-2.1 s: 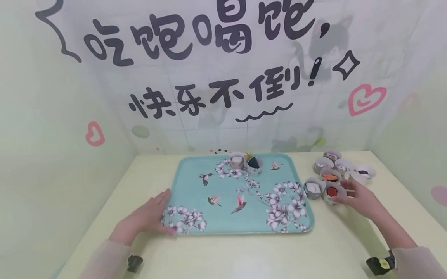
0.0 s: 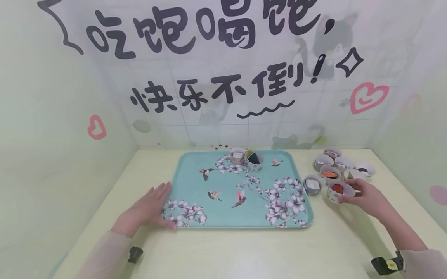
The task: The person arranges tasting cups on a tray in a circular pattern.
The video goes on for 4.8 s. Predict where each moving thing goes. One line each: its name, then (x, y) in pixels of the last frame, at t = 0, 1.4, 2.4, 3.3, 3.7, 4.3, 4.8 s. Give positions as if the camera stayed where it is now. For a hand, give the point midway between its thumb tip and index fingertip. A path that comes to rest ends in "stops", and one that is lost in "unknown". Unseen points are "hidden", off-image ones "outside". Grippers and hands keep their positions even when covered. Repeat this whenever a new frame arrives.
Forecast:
paper cup with red food: (339, 192) (322, 181) (296, 181) (265, 173) (261, 172) stops
right hand: (336, 189) (315, 179) (288, 179) (258, 171) (255, 171) stops

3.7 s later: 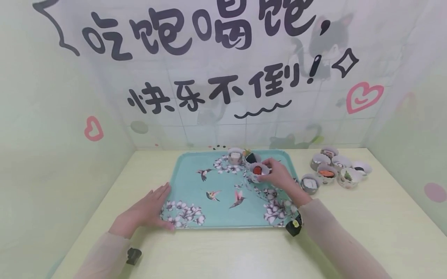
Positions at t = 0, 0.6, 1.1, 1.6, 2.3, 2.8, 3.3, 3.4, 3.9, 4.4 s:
right hand: (253, 171) (250, 172) (252, 170) (261, 163) (283, 158) (298, 161) (308, 167) (309, 169) (309, 175) (308, 176)

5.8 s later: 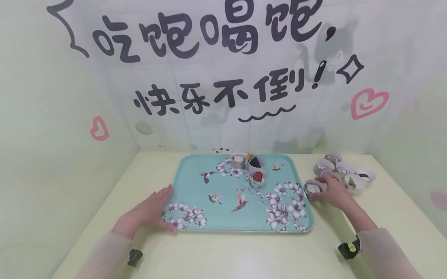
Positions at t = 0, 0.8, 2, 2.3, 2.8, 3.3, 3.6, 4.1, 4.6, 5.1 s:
paper cup with white food: (314, 190) (314, 190) (321, 189) (318, 186) (303, 183) (286, 184) (278, 187) (268, 192) (264, 194) (262, 193)
right hand: (307, 187) (306, 186) (312, 185) (309, 183) (294, 181) (277, 181) (269, 184) (260, 189) stops

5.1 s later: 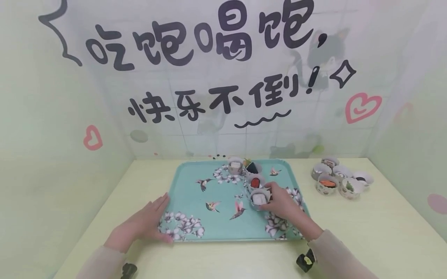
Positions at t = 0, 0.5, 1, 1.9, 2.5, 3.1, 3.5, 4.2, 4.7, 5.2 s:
right hand: (255, 196) (254, 191) (258, 192) (274, 188) (286, 186) (305, 185) (316, 187) (341, 188) (355, 188) (359, 188)

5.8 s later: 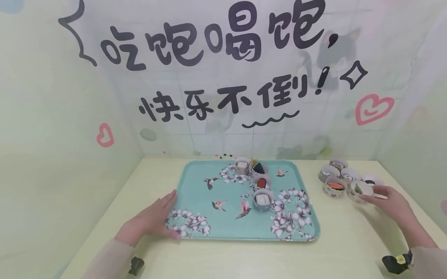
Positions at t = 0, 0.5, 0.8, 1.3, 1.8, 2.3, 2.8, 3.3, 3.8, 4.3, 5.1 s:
paper cup with green food and spoon: (360, 191) (360, 192) (359, 192) (361, 192) (361, 191) (357, 194) (349, 194) (341, 195) (330, 195) (315, 200) (280, 211)
right hand: (362, 190) (357, 188) (355, 187) (357, 187) (355, 187) (349, 188) (343, 191) (334, 192) (321, 192) (305, 197) (270, 207)

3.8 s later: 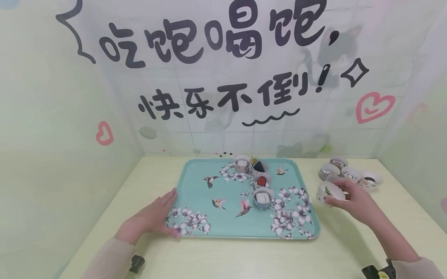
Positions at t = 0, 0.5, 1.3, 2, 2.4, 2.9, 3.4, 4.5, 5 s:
paper cup with green food and spoon: (330, 194) (315, 198) (280, 209) (257, 219) (253, 212) stops
right hand: (321, 191) (305, 196) (270, 205) (248, 217) (249, 210) (256, 207) (273, 196) (318, 173) (330, 173)

